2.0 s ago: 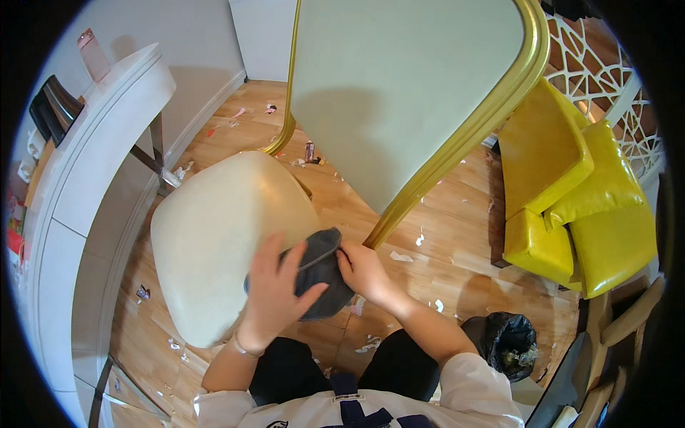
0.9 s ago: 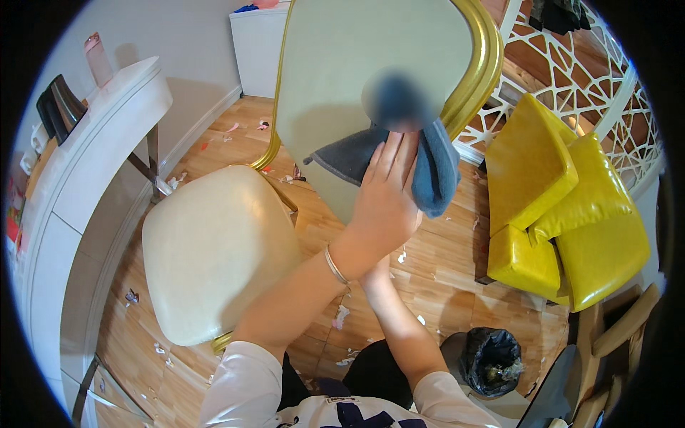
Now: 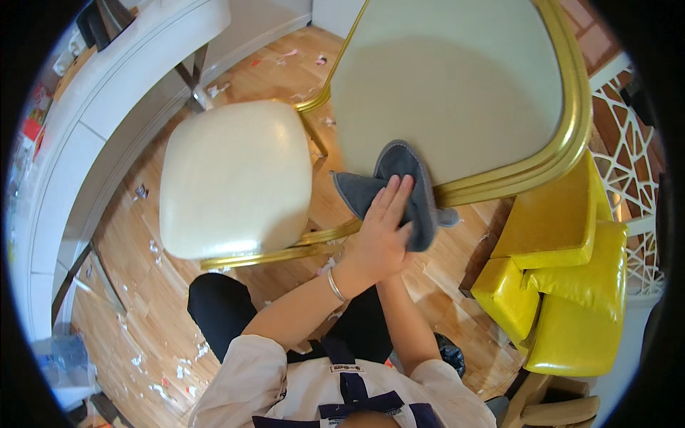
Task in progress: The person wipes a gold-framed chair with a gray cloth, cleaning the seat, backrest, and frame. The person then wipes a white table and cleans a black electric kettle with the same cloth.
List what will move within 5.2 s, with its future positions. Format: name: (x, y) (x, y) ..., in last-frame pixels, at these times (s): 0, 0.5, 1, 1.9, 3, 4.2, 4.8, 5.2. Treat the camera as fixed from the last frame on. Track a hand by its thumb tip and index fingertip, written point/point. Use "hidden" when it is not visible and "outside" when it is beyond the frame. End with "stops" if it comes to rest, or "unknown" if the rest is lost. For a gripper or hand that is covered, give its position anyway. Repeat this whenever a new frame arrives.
gray cloth: (396, 193) (328, 240) (396, 195) (374, 147) (520, 106) (379, 157) (467, 167) (476, 178)
left hand: (414, 240)/(415, 206) (325, 258)/(319, 238) (404, 226)/(391, 184) (389, 138)/(363, 109) (536, 139)/(516, 89) (391, 150)/(364, 122) (475, 216)/(484, 188) (433, 222)/(444, 203)
right hand: (390, 223)/(365, 212) (389, 213)/(364, 204) (377, 211)/(361, 199) (417, 197)/(441, 187) (411, 188)/(429, 183) (413, 190)/(438, 180) (488, 258)/(504, 242) (462, 203)/(504, 185)

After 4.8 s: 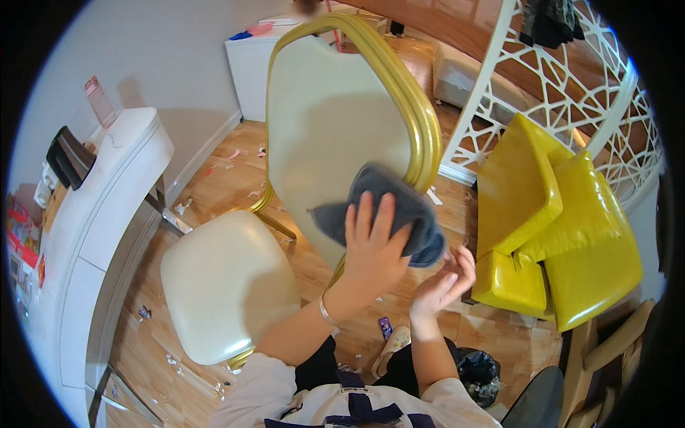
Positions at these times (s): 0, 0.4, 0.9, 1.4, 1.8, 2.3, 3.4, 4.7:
gray cloth: (387, 209) (393, 216) (399, 181) (402, 131) (367, 233) (326, 285) (365, 284) (347, 208)
gold-framed cream chair: (305, 209) (305, 209) (305, 209) (305, 209) (305, 209) (318, 234) (353, 225) (300, 208)
left hand: (411, 243)/(408, 218) (374, 264)/(377, 246) (369, 250)/(334, 216) (359, 260)/(331, 222) (343, 285)/(332, 238) (331, 301)/(329, 288) (337, 304)/(346, 283) (314, 251)/(307, 231)
right hand: (444, 270)/(453, 250) (390, 240)/(419, 209) (411, 194)/(421, 160) (413, 147)/(444, 111) (372, 231)/(401, 218) (332, 289)/(347, 274) (379, 267)/(401, 254) (340, 184)/(359, 153)

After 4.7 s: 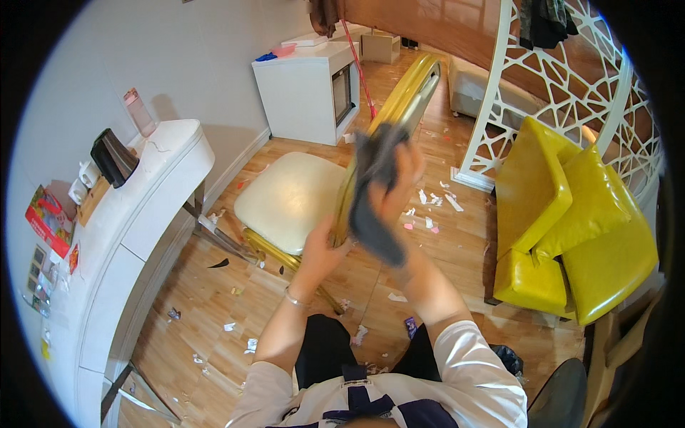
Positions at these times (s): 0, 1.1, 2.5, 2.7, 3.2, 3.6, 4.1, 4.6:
gray cloth: (375, 187) (412, 160) (379, 147) (316, 158) (328, 195) (302, 195) (324, 146) (322, 110)
gold-framed cream chair: (337, 193) (338, 198) (350, 177) (362, 171) stops
left hand: (347, 238)/(340, 222) (314, 258)/(309, 253) (272, 213)/(283, 208) (274, 202)/(281, 197) (334, 237)/(299, 224) (333, 209)/(300, 190) (387, 145)/(364, 137) (367, 101)/(354, 71)
right hand: (368, 170)/(381, 145) (392, 149)/(390, 136) (331, 160)/(340, 150) (275, 191)/(272, 179) (329, 202)/(326, 176) (358, 216)/(349, 207) (482, 123)/(489, 106) (491, 120)/(464, 124)

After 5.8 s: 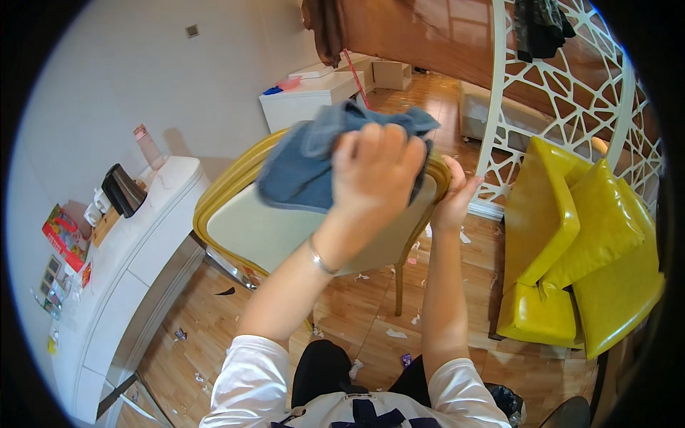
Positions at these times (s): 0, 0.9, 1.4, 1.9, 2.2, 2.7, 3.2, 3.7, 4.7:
gray cloth: (332, 158) (416, 209) (386, 161) (404, 231) (430, 185) (339, 238) (293, 235) (258, 243) (280, 196)
left hand: (407, 158)/(406, 153) (424, 222)/(439, 202) (440, 179)/(435, 170) (411, 240)/(418, 227) (442, 206)/(451, 181) (358, 247)/(361, 237) (323, 245)/(313, 234) (288, 245)/(266, 226) (310, 213)/(296, 194)
right hand: (480, 176)/(437, 156) (450, 215)/(420, 197) (455, 223)/(425, 204) (440, 246)/(424, 233) (428, 249)/(416, 241) (378, 265)/(396, 246) (323, 246)/(334, 217) (300, 205)/(307, 170) (307, 217)/(316, 174)

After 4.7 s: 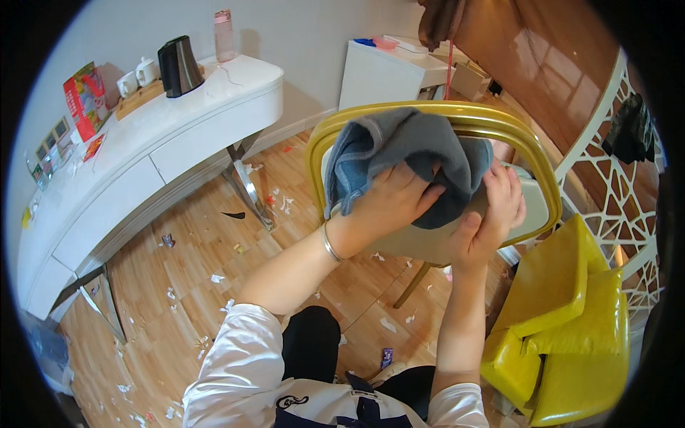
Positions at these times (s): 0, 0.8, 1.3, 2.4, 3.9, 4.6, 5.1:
gray cloth: (407, 158) (362, 193) (343, 184) (408, 242) (439, 260) (415, 258) (438, 231)
left hand: (430, 192)/(426, 166) (397, 212)/(389, 194) (389, 205)/(369, 176) (417, 253)/(425, 240) (445, 269)/(460, 261) (418, 266)/(429, 257) (436, 248)/(445, 234)
right hand: (472, 208)/(487, 169) (494, 216)/(489, 181) (445, 212)/(461, 178) (467, 255)/(466, 240) (459, 266)/(446, 248) (459, 263)/(447, 245) (461, 264)/(451, 244)

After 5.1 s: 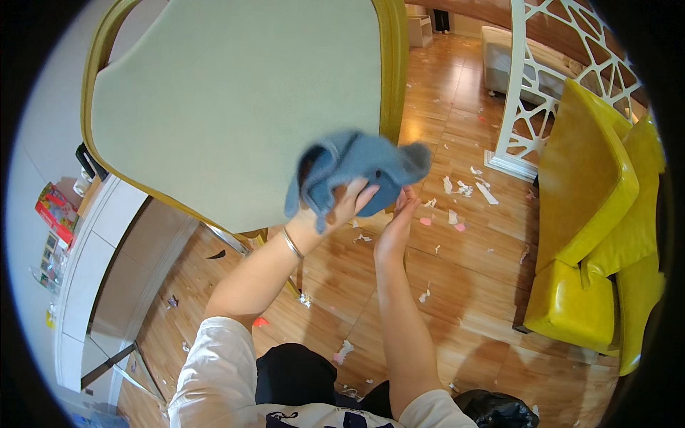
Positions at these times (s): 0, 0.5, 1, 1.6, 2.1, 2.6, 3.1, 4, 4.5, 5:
gray cloth: (353, 169) (316, 166) (252, 218) (274, 240) (252, 241) (274, 236) (339, 216) (296, 220) (315, 247) (345, 257)
left hand: (365, 193)/(363, 167) (348, 183)/(338, 171) (277, 213)/(266, 199) (281, 228)/(270, 218) (262, 232)/(250, 226) (273, 227)/(268, 222) (343, 207)/(340, 193) (270, 210)/(284, 203) (336, 253)/(334, 241) (353, 254)/(356, 246)
right hand: (419, 199)/(399, 180) (371, 200)/(386, 177) (310, 222)/(325, 191) (284, 250)/(295, 222) (292, 257)/(302, 232) (395, 210)/(409, 193) (416, 192)/(399, 175) (321, 241)/(328, 226) (371, 234)/(363, 214) (399, 229)/(386, 219)

